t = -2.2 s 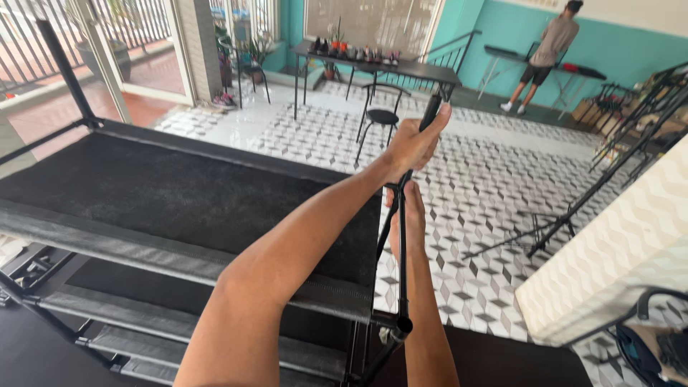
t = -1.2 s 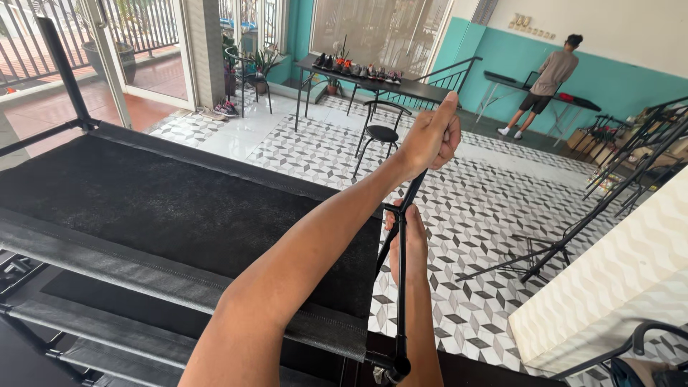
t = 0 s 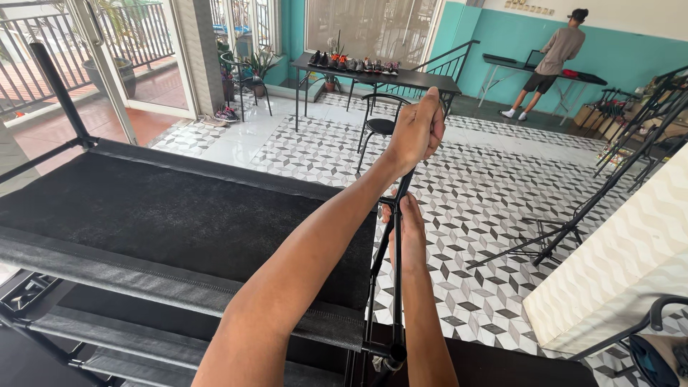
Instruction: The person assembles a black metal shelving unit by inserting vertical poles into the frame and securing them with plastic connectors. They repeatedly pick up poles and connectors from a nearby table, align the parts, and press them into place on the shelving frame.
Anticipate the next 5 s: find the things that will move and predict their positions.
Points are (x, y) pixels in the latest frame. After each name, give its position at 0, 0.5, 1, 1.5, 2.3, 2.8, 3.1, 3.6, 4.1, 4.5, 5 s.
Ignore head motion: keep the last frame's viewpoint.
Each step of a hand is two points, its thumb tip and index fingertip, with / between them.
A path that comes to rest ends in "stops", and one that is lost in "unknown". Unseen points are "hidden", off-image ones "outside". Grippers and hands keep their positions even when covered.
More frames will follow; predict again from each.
black metal pole: (417, 148) (413, 147) (408, 145) (403, 149) (401, 148) (402, 148) (399, 150) (397, 145) (397, 139) (397, 163) hidden
left hand: (430, 89)/(432, 133) (423, 91)/(426, 135) (418, 89)/(423, 133) (416, 89)/(415, 131) (406, 91)/(410, 132) (406, 88)/(410, 131) (403, 90)/(409, 131) (402, 86)/(410, 128) (408, 86)/(415, 126) (392, 174)/(387, 155) outside
right hand: (406, 199)/(391, 195) (404, 201)/(387, 192) (397, 196)/(381, 193) (394, 196)/(378, 193) (381, 200)/(375, 195) (381, 200)/(375, 197) (383, 200)/(376, 194) (381, 196)/(375, 191) (381, 194)/(375, 189) (422, 248)/(428, 228) outside

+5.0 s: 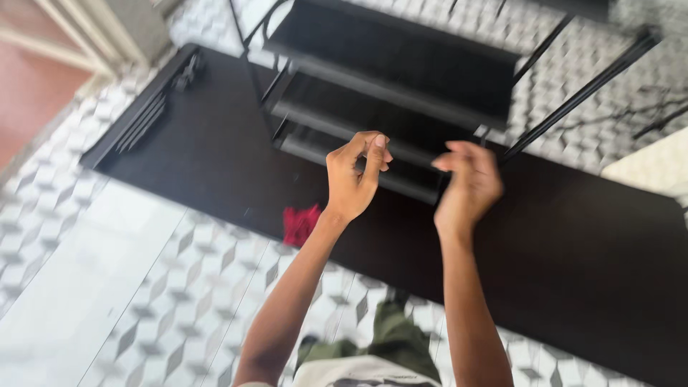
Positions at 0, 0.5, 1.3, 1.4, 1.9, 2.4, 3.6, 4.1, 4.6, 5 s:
black metal pole: (145, 127) (145, 127) (145, 127) (145, 127) (145, 127) (155, 115) (294, 170) (339, 182) (386, 200) (434, 190)
left hand: (382, 136)/(387, 140) (275, 226)/(282, 228) (166, 175)/(168, 175) (150, 158)/(151, 160) (132, 118)/(125, 108) (137, 125)/(135, 123) (267, 178)/(267, 177) (315, 192)/(315, 193) (360, 205)/(362, 210) (409, 196)/(407, 204)
right hand: (461, 149)/(453, 148) (294, 221)/(288, 223) (190, 184)/(187, 188) (179, 173)/(176, 177) (186, 146)/(188, 149) (193, 146)/(194, 150) (286, 154)/(278, 156) (335, 160)/(326, 158) (396, 180)/(386, 170) (445, 163)/(440, 154)

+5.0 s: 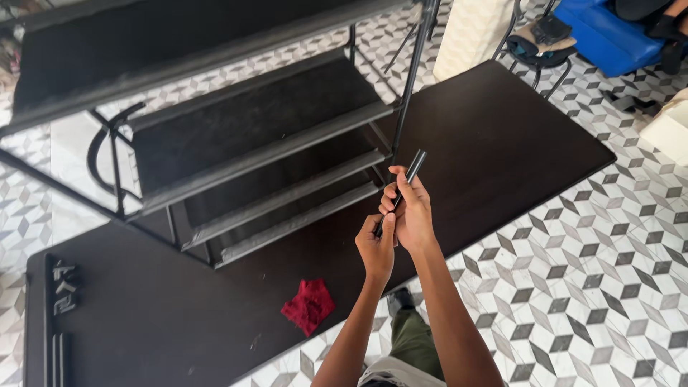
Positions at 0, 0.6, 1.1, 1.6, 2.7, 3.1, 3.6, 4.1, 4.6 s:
black metal pole: (400, 193) (466, 41) outside outside outside outside outside outside outside
left hand: (391, 216)/(393, 221) (420, 78)/(411, 68) (431, 15)/(426, 3) (435, 20)/(425, 3) (450, 20)/(439, 13) (446, 27)/(437, 22) (440, 35)/(437, 35) (438, 31)/(435, 28) (432, 46)/(426, 40)
right hand: (403, 173)/(391, 169) outside/(482, 19) outside outside outside outside outside outside outside

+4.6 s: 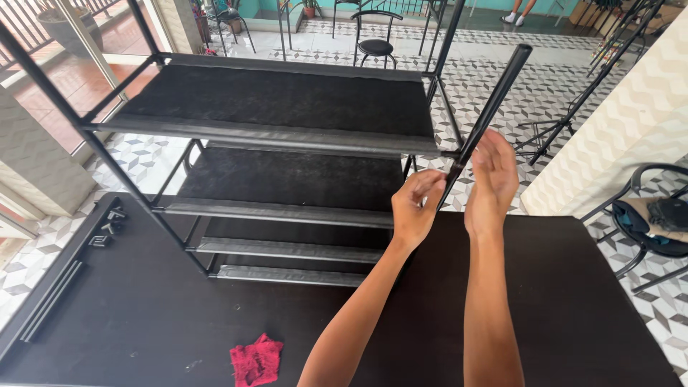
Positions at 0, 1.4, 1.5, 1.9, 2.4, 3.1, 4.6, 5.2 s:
short black metal rod: (55, 301) (55, 301) (55, 301) (55, 301) (55, 301) (55, 301) (55, 301) (50, 274)
left hand: (441, 184)/(438, 175) (154, 342)/(165, 339) (144, 339)/(154, 336) (96, 326)/(107, 324) (59, 323)/(70, 322) outside (4, 291)/(4, 286) (30, 293)/(26, 288)
right hand: (476, 154)/(488, 133) (170, 326)/(168, 328) (163, 319)/(161, 321) (124, 309)/(123, 312) (100, 299)/(99, 303) (64, 301)/(65, 305) (91, 246)/(90, 235) (85, 231)/(88, 220)

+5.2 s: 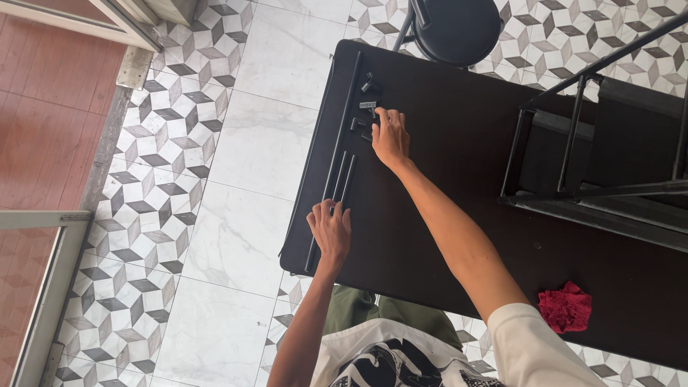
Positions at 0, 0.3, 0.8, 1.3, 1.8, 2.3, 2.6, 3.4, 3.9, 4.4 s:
short black metal rod: (347, 183) (352, 183) (363, 212) stops
black plastic corner connector: (370, 106) (368, 103) (392, 119) (392, 156) (377, 136) (342, 149) (323, 158) (460, 177) (599, 192) outside
black plastic corner connector: (370, 84) (370, 84) (370, 84) (370, 84) (370, 84) (370, 84) (376, 83) (510, 166) (668, 227) outside
left hand: (347, 211)/(340, 203) (346, 205)/(342, 199) (374, 199)/(368, 182) (389, 155)/(384, 136) (375, 146)/(370, 130) (340, 156)/(334, 149) (322, 162)/(317, 152) (460, 186)/(469, 162) (595, 209)/(612, 174) outside
right hand: (374, 126)/(377, 110) (372, 113)/(372, 95) (400, 123)/(396, 114) (408, 148)/(390, 153) (406, 126)/(388, 134) (374, 93)/(376, 63) (383, 96)/(373, 78) (492, 170)/(505, 150) (655, 218)/(650, 215) outside

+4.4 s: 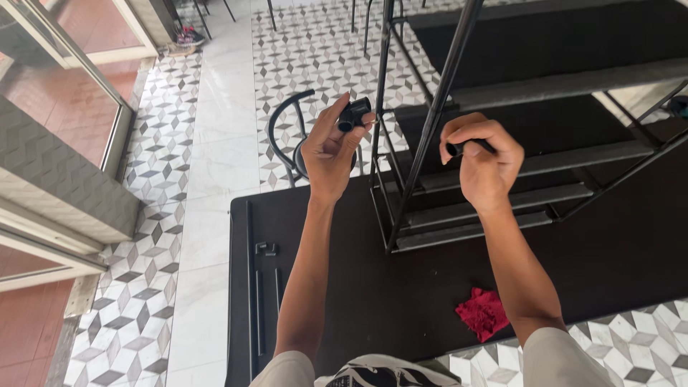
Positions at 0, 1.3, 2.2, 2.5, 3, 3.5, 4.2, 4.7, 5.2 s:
black plastic corner connector: (354, 114) outside outside outside stops
black plastic corner connector: (462, 147) outside outside outside outside outside outside outside (651, 33)
left hand: (363, 129)/(347, 97) outside outside outside outside outside outside outside outside
right hand: (467, 141)/(453, 138) outside outside outside outside outside outside (496, 4)/outside (596, 57)/(584, 35)

